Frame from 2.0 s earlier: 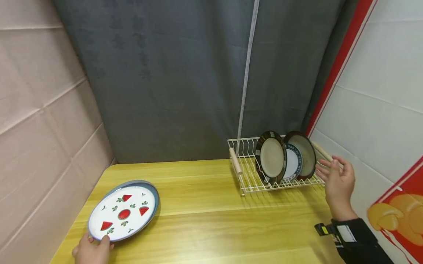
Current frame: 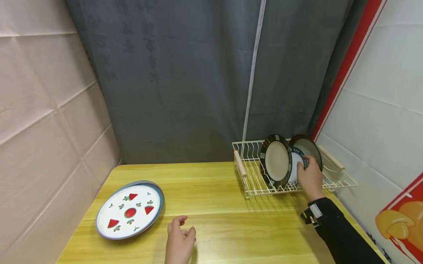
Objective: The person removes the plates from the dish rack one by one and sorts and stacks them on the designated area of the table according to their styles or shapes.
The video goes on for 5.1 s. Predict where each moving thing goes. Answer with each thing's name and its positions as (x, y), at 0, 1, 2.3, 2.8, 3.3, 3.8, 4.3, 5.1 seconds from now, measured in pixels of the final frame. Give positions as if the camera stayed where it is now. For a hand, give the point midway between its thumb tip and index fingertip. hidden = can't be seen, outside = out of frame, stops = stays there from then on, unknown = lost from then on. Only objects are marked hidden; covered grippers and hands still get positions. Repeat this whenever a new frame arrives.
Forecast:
white plate with teal lettered rim: (297, 164) hidden (303, 135) (284, 144) (258, 161) (243, 172) (233, 178) (206, 168)
left hand: (191, 225) (207, 217) (222, 202) (227, 188) (228, 176) (222, 171) (214, 176) (186, 170)
right hand: (307, 159) (299, 170) (317, 148) (299, 158) (270, 174) (255, 184) (244, 189) (253, 200)

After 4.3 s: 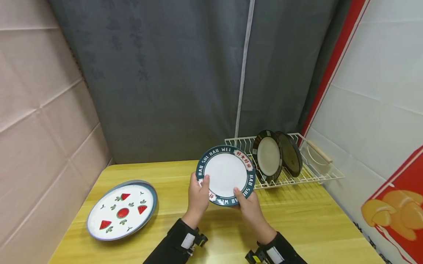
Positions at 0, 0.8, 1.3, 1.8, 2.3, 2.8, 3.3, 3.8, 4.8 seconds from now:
white plate with teal lettered rim: (226, 175) (199, 165) (165, 165) (139, 177) (124, 193) (120, 206) (122, 210) (124, 209) (126, 207)
left hand: (208, 173) (179, 168) (144, 172) (117, 186) (98, 207) (88, 222) (89, 224) (99, 227) (114, 228)
right hand: (237, 185) (246, 196) (264, 200) (294, 201) (332, 195) (350, 176) (337, 159) (317, 148) (297, 143)

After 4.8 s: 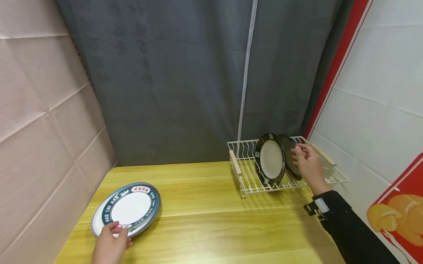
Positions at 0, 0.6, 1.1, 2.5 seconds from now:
cream plate with black striped rim: (271, 159) (271, 159) (270, 159) (280, 145)
left hand: (118, 229) (156, 229) (181, 219) (205, 184)
right hand: (300, 146) (289, 146) (287, 150) (299, 152)

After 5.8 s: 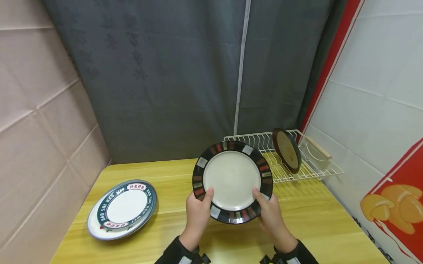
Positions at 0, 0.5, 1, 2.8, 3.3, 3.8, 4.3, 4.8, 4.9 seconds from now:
cream plate with black striped rim: (232, 181) (218, 176) (204, 181) (197, 201) stops
left hand: (212, 185) (201, 184) (187, 191) (178, 212) (169, 222) (173, 235) (184, 239) (181, 224) (179, 221)
right hand: (256, 184) (250, 194) (257, 194) (317, 141) (331, 129) (353, 120) (347, 123) (337, 133) (336, 135)

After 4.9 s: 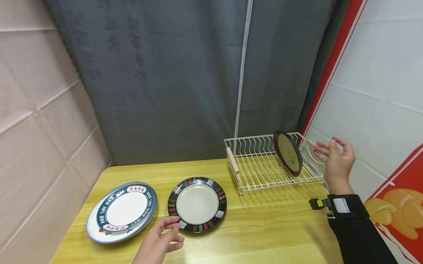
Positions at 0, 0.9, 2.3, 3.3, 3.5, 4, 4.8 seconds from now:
plate with dark red rim: (288, 153) (288, 153) (288, 152) (301, 138) (303, 134) (296, 133) (275, 150)
left hand: (179, 224) (160, 204) (137, 198) (142, 204) (149, 206) (169, 204) (200, 199)
right hand: (337, 138) (313, 148) (301, 157) (320, 148) (322, 146) (317, 143) (299, 158)

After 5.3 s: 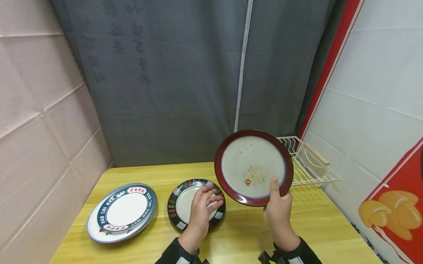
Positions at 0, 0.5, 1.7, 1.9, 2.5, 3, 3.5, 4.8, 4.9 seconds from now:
plate with dark red rim: (253, 167) (243, 178) (229, 183) (224, 183) (200, 180) (190, 189) (190, 196) (194, 203) (194, 203)
left hand: (213, 189) (217, 185) (208, 181) (203, 182) (180, 184) (171, 193) (170, 200) (177, 207) (177, 207)
right hand: (279, 174) (268, 183) (252, 194) (251, 198) (269, 206) (294, 207) (311, 208) (335, 206) (335, 206)

